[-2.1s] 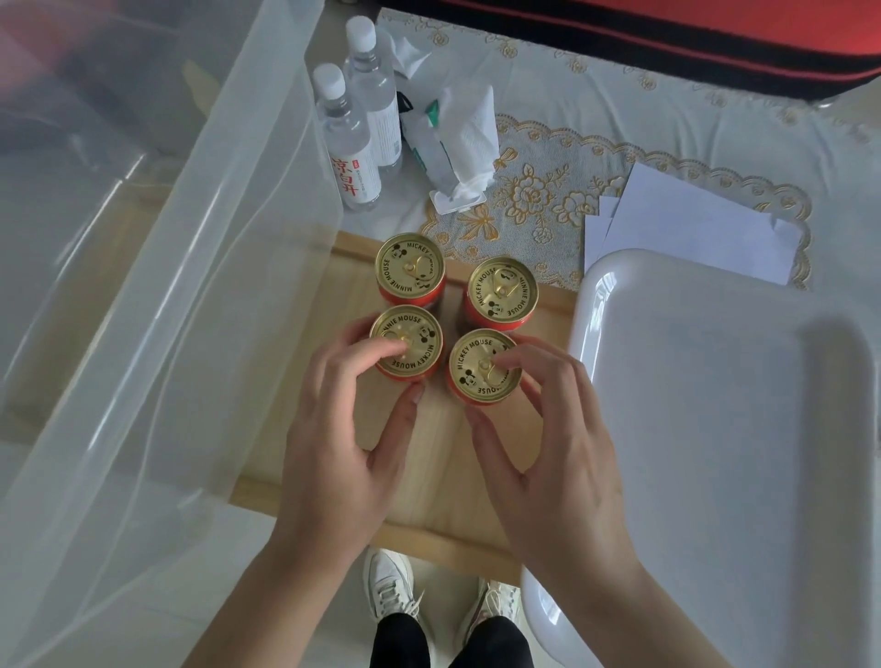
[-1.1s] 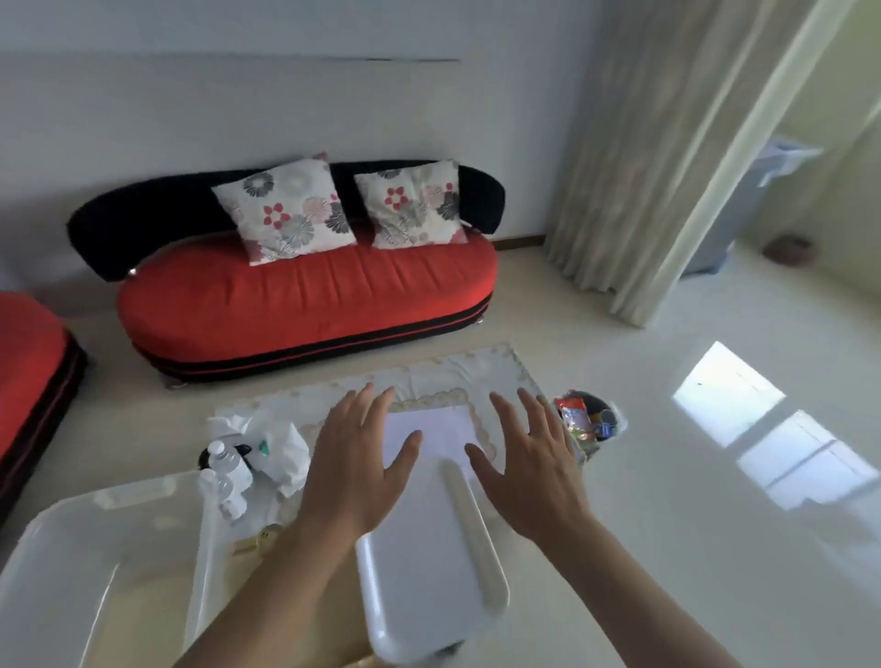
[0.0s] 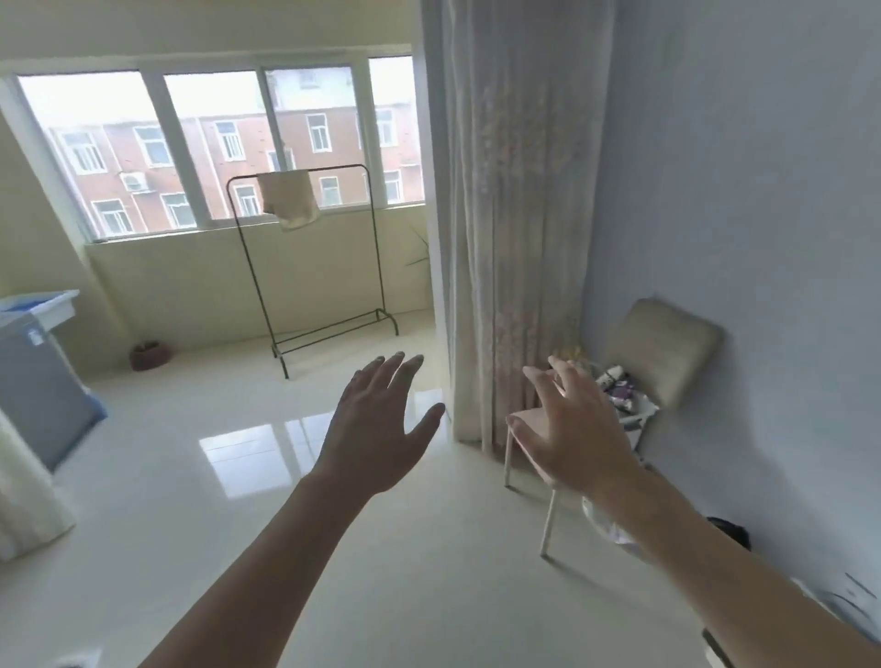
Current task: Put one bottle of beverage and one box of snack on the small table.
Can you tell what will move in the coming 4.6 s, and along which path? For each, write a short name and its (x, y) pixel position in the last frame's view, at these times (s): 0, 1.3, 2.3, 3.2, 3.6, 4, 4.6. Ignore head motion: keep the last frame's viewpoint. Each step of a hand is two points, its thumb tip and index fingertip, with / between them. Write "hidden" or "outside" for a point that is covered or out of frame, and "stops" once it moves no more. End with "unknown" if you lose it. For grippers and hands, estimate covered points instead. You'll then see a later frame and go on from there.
left hand: (439, 403)/(418, 355) (558, 299)/(559, 278) (610, 301)/(615, 288) (608, 354)/(616, 345) (605, 378)/(615, 366) stops
right hand: (513, 418)/(531, 382) (585, 305)/(610, 291) (625, 302)/(644, 298) (616, 353)/(635, 354) (616, 381)/(635, 379) (613, 386)/(631, 379) (618, 389)/(630, 381)

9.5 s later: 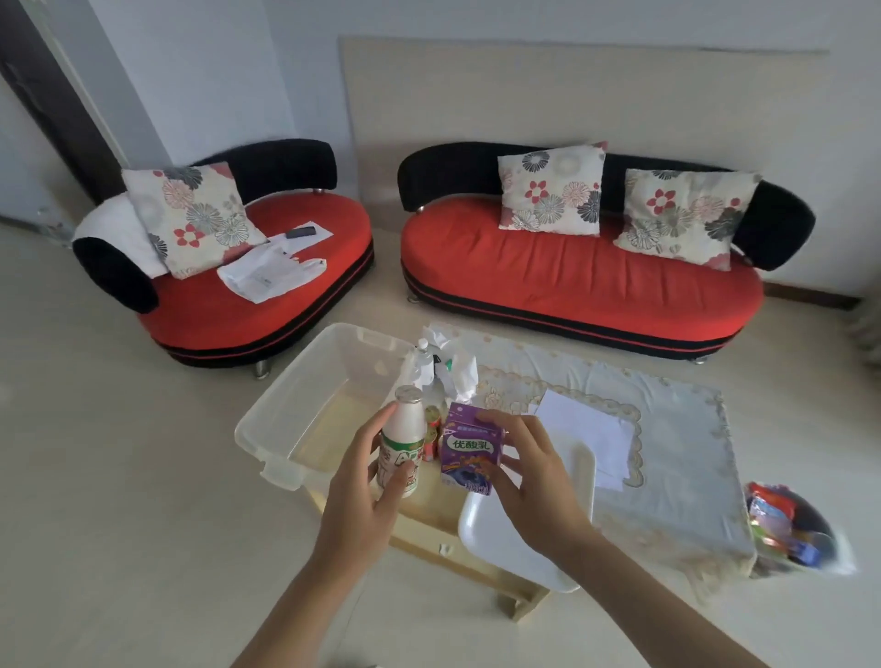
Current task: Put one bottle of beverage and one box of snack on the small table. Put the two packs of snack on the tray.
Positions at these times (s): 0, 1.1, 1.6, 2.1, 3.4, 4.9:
white drink bottle with green label: (402, 441) (407, 442) (409, 451) (412, 456) hidden hidden
purple drink carton: (469, 448) (445, 454) (433, 454) (437, 464) (428, 449) hidden
left hand: (409, 461)/(392, 408) (410, 461)/(403, 423) (411, 473)/(405, 437) (411, 477)/(406, 443) (437, 474)/(419, 417) unknown
right hand: (490, 462)/(480, 415) (453, 474)/(451, 445) (443, 473)/(437, 448) (451, 484)/(445, 459) (458, 446)/(483, 408) unknown

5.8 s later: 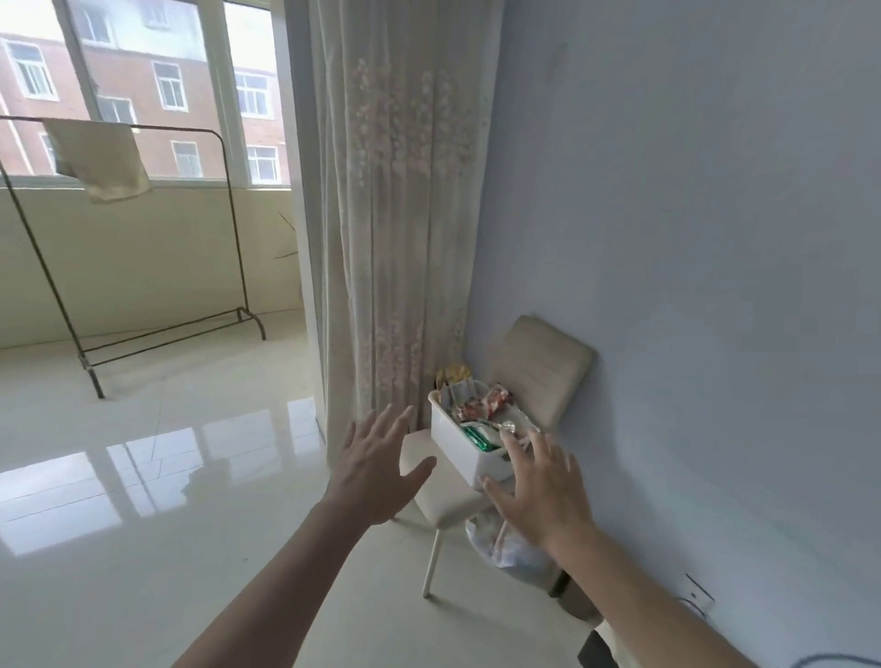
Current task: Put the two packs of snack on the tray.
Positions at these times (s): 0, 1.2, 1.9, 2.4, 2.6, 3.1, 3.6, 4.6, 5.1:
orange-labelled nut packet: (469, 410) (469, 410) (469, 410) (469, 410) (469, 410) (469, 410) (474, 411) (492, 370) (530, 331)
orange-labelled nut packet: hidden hidden (503, 424) (503, 424) (503, 424) (503, 424) (502, 424) (521, 388) (533, 346)
left hand: (434, 455)/(411, 401) (452, 353)/(453, 332) (477, 330)/(481, 322) (488, 349)/(492, 348) (482, 368)/(485, 368) (479, 406)/(482, 404) (473, 415)/(481, 408) (492, 379)/(499, 367) (525, 342)/(543, 330)
right hand: (483, 471)/(506, 429) (489, 368)/(513, 361) (513, 351)/(530, 350) (513, 369)/(529, 379) (512, 388)/(525, 397) (508, 414)/(518, 424) (498, 424)/(510, 427) (515, 392)/(532, 390) (523, 354)/(547, 348)

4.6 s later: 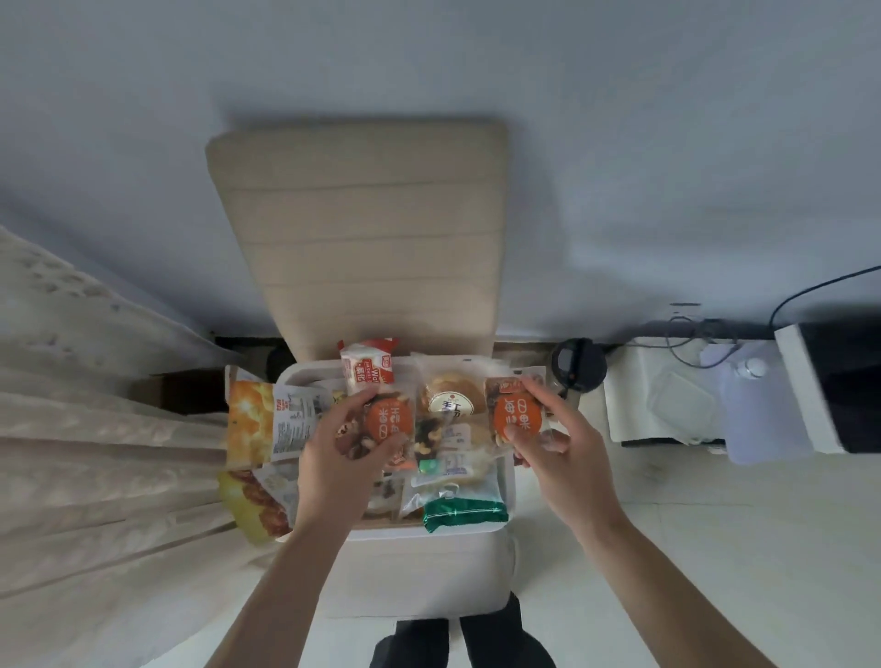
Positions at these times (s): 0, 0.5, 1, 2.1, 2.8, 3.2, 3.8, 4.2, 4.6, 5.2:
orange-labelled nut packet: (381, 421) (870, 544) hidden hidden hidden hidden hidden hidden hidden hidden
orange-labelled nut packet: (516, 413) outside hidden hidden hidden hidden hidden hidden hidden hidden
left hand: (406, 438)/(381, 391) (872, 609)/outside unknown
right hand: (507, 430)/(525, 380) outside unknown

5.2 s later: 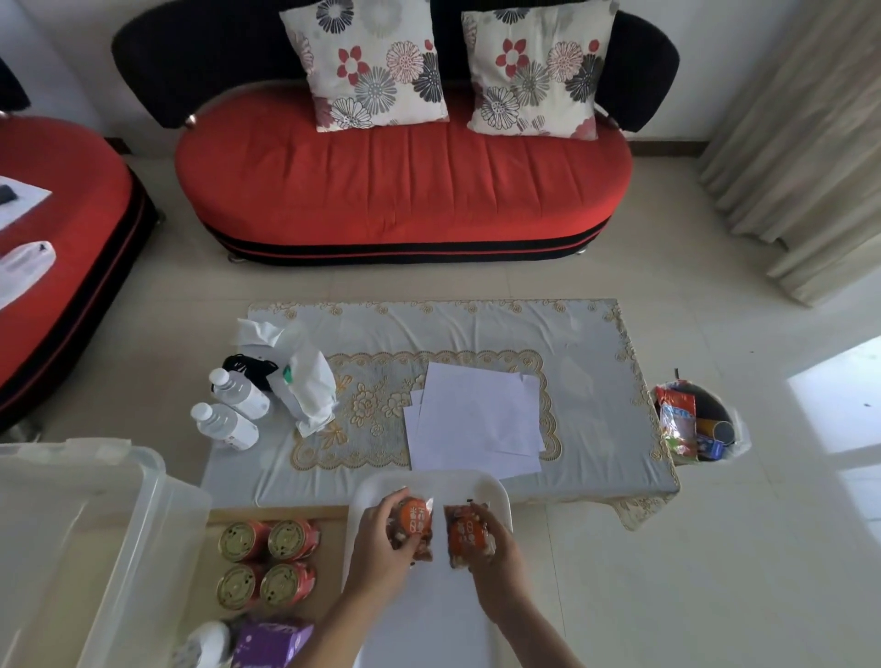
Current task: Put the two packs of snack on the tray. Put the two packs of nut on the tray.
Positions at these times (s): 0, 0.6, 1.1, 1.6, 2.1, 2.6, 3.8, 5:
orange-labelled nut packet: (412, 523) (413, 526) (409, 529) (409, 550) (409, 550) (409, 550) hidden hidden
left hand: (415, 537)/(413, 492) (415, 545)/(412, 497) (403, 548)/(385, 500) (401, 527)/(364, 447) (503, 447)/(456, 331) outside unknown
right hand: (468, 551)/(463, 507) (461, 544)/(460, 509) (454, 560)/(468, 507) (479, 522)/(506, 457) (579, 453)/(641, 370) outside unknown

